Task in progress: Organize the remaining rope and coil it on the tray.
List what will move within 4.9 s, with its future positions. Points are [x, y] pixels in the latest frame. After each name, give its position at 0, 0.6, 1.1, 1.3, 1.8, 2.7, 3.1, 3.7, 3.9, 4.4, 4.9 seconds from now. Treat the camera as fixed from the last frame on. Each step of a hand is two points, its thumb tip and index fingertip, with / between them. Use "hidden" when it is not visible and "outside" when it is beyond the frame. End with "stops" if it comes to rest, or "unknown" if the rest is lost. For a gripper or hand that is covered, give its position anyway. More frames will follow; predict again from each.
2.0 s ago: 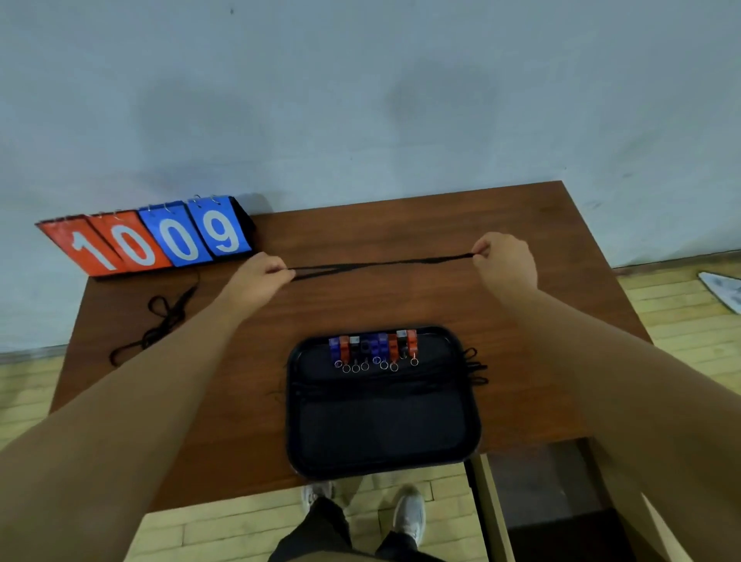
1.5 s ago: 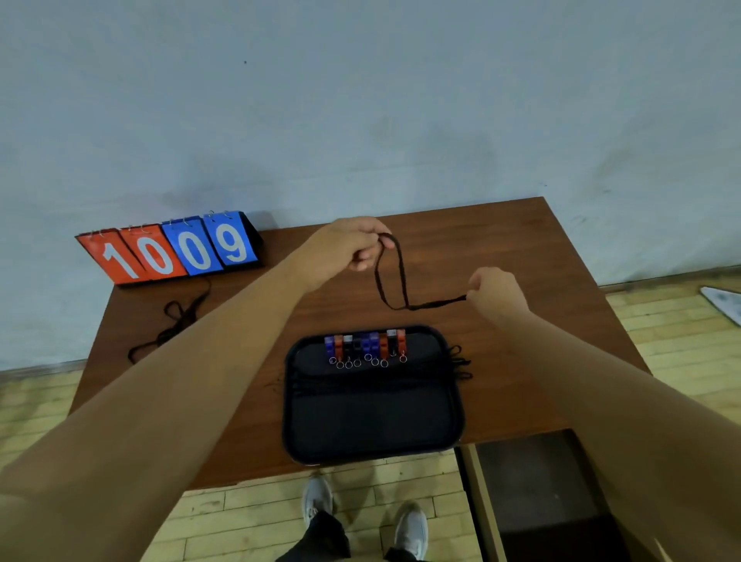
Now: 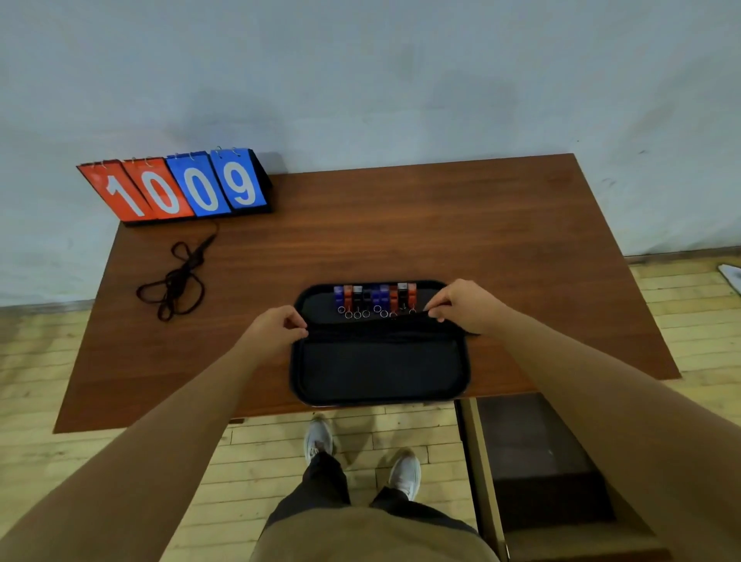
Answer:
black lanyard cord: [366, 321] [377, 344] [380, 347] [380, 346] hidden hidden hidden hidden hidden hidden hidden
black lanyard cord: [174, 287] [174, 287] [174, 287] [174, 287] [174, 287] [183, 286] [194, 287] [214, 228] [227, 212] [280, 209] [253, 188]
black lanyard cord: [184, 267] [184, 267] [184, 267] [184, 267] [184, 267] [184, 267] [184, 267] [225, 273] [227, 275] [278, 265] [268, 264]
left hand: [305, 334]/[303, 331] [306, 348]/[311, 344] [308, 347]/[308, 342] [308, 346]/[308, 340] [246, 315]/[246, 313] [185, 318]/[179, 313] [166, 288]/[164, 288] [151, 240]/[159, 248] [158, 219]/[164, 228] [192, 176]/[202, 188] [222, 192]/[219, 201]
right hand: [432, 308]/[426, 309] [453, 343]/[450, 345] [456, 342]/[452, 338] [454, 342]/[453, 336] [403, 288]/[407, 284] [206, 296]/[195, 282] [205, 289]/[215, 291] [248, 216]/[245, 227] [270, 202]/[265, 213] [327, 213]/[328, 200] [273, 187]/[264, 193]

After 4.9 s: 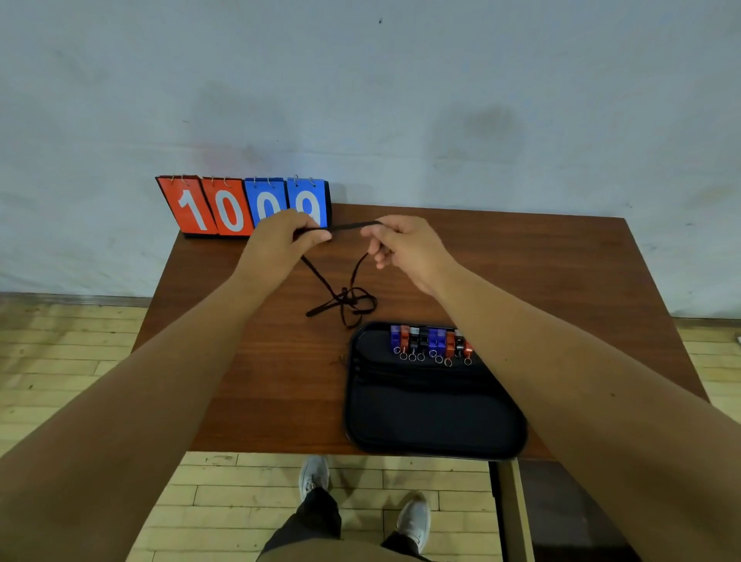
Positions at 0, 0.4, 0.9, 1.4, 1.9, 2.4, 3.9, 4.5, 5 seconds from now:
black lanyard cord: [345, 226] [348, 227] [335, 205] [351, 238] [359, 240] [348, 245] [377, 290] [441, 385] [421, 400]
black lanyard cord: [350, 302] [344, 302] [340, 296] [397, 296] [398, 278] [425, 292] [416, 288] stops
left hand: [328, 232]/[320, 239] [289, 215]/[307, 226] [317, 142]/[331, 165] [256, 188]/[252, 194] [316, 236]/[316, 256] [255, 220]/[263, 232] [328, 261]/[339, 274] [365, 370]/[370, 365] [348, 393]/[345, 386]
right hand: [375, 232]/[364, 235] [387, 256]/[381, 255] [319, 237]/[314, 236] [400, 254]/[398, 264] [398, 245]/[397, 255] [412, 257]/[411, 263] [433, 303]/[431, 309] [510, 387]/[500, 393] [489, 410]/[481, 399]

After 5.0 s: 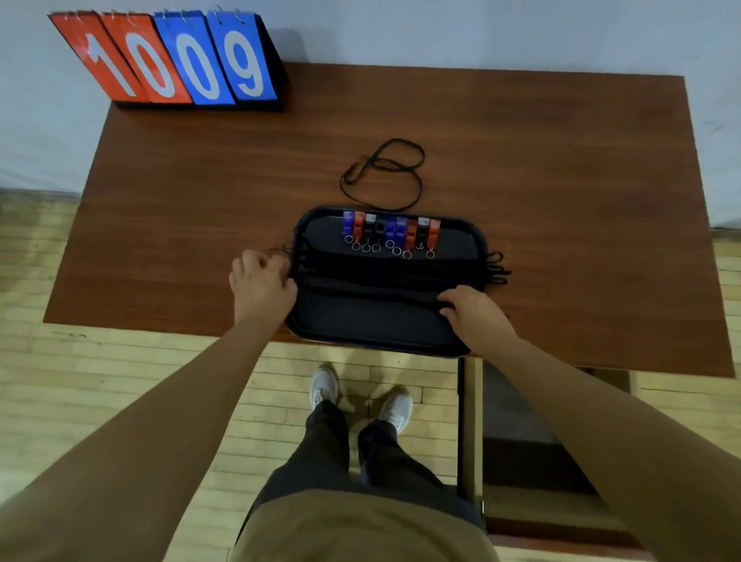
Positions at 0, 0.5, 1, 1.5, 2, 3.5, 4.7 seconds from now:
black lanyard cord: [368, 293] [382, 303] [378, 297] [382, 290] hidden hidden hidden
black lanyard cord: [386, 172] [386, 172] [386, 172] [386, 172] [386, 172] [351, 138] [364, 231]
left hand: [285, 281]/[284, 275] [318, 299]/[320, 294] [301, 289]/[301, 288] [302, 277]/[301, 274] [291, 239]/[287, 231] [318, 78]/[330, 69] [291, 218]/[296, 222]
right hand: [443, 307]/[439, 296] [442, 313]/[440, 301] [452, 308]/[450, 303] [467, 304]/[466, 301] [458, 260]/[464, 244] [347, 123]/[335, 122] [434, 234]/[426, 240]

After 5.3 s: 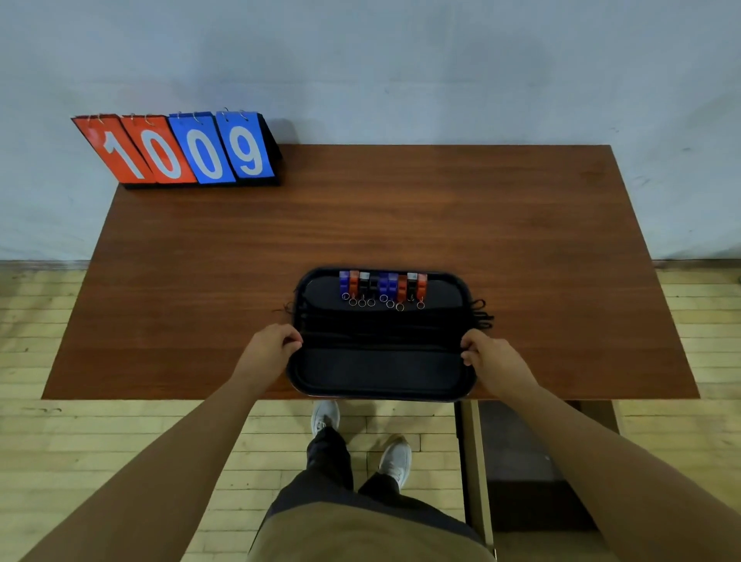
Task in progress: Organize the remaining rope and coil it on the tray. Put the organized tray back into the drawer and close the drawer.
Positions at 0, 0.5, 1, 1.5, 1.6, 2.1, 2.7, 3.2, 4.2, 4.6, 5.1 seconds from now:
black tray: [382, 334] [382, 334] [382, 334] [382, 334] [386, 334] [383, 332] [376, 333] [375, 335] [449, 319] [512, 342] [613, 454]
left hand: [296, 343]/[301, 344] [297, 341]/[299, 340] [299, 330]/[299, 327] [289, 339]/[272, 335] [294, 343]/[276, 349] [290, 324]/[290, 348] [306, 316]/[301, 328] [306, 348]/[305, 344] [372, 287]/[373, 282] [428, 308]/[429, 301] [517, 426]/[513, 415]
right hand: [469, 351]/[463, 350] [462, 351]/[459, 349] [464, 345]/[461, 342] [455, 304]/[456, 300] [453, 291]/[457, 283] [451, 277]/[454, 285] [469, 321]/[467, 343] [445, 307]/[439, 308] [533, 345]/[530, 337] [598, 367]/[591, 357] [704, 470]/[689, 461]

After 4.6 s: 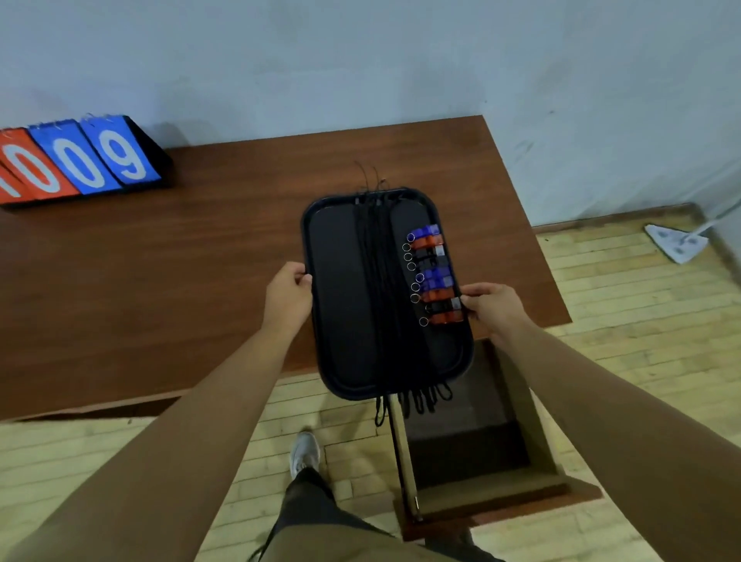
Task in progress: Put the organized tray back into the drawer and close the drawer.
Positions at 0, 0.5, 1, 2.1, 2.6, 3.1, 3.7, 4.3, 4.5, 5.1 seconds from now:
black tray: [387, 294] [504, 386] [532, 441] [519, 450] [510, 440] [496, 420] [482, 408] [535, 448] stops
wooden drawer: [475, 435] [475, 435] [475, 435] [475, 435] [475, 435] [475, 435] [475, 435] [475, 435] [475, 435] [455, 396]
left hand: [302, 274]/[306, 269] [397, 368]/[396, 361] [428, 421]/[431, 413] [421, 426]/[417, 415] [432, 410]/[424, 403] [431, 398]/[408, 387] [423, 397]/[404, 388] [446, 479]/[447, 482] [448, 509]/[458, 519] [440, 490]/[438, 487]
right hand: [466, 304]/[460, 297] [564, 377]/[552, 373] [588, 450]/[578, 444] [567, 449]/[559, 443] [546, 431]/[542, 426] [522, 393]/[508, 408] [505, 394]/[496, 404] [536, 469]/[528, 472] [549, 495]/[536, 510] [543, 458]/[532, 462]

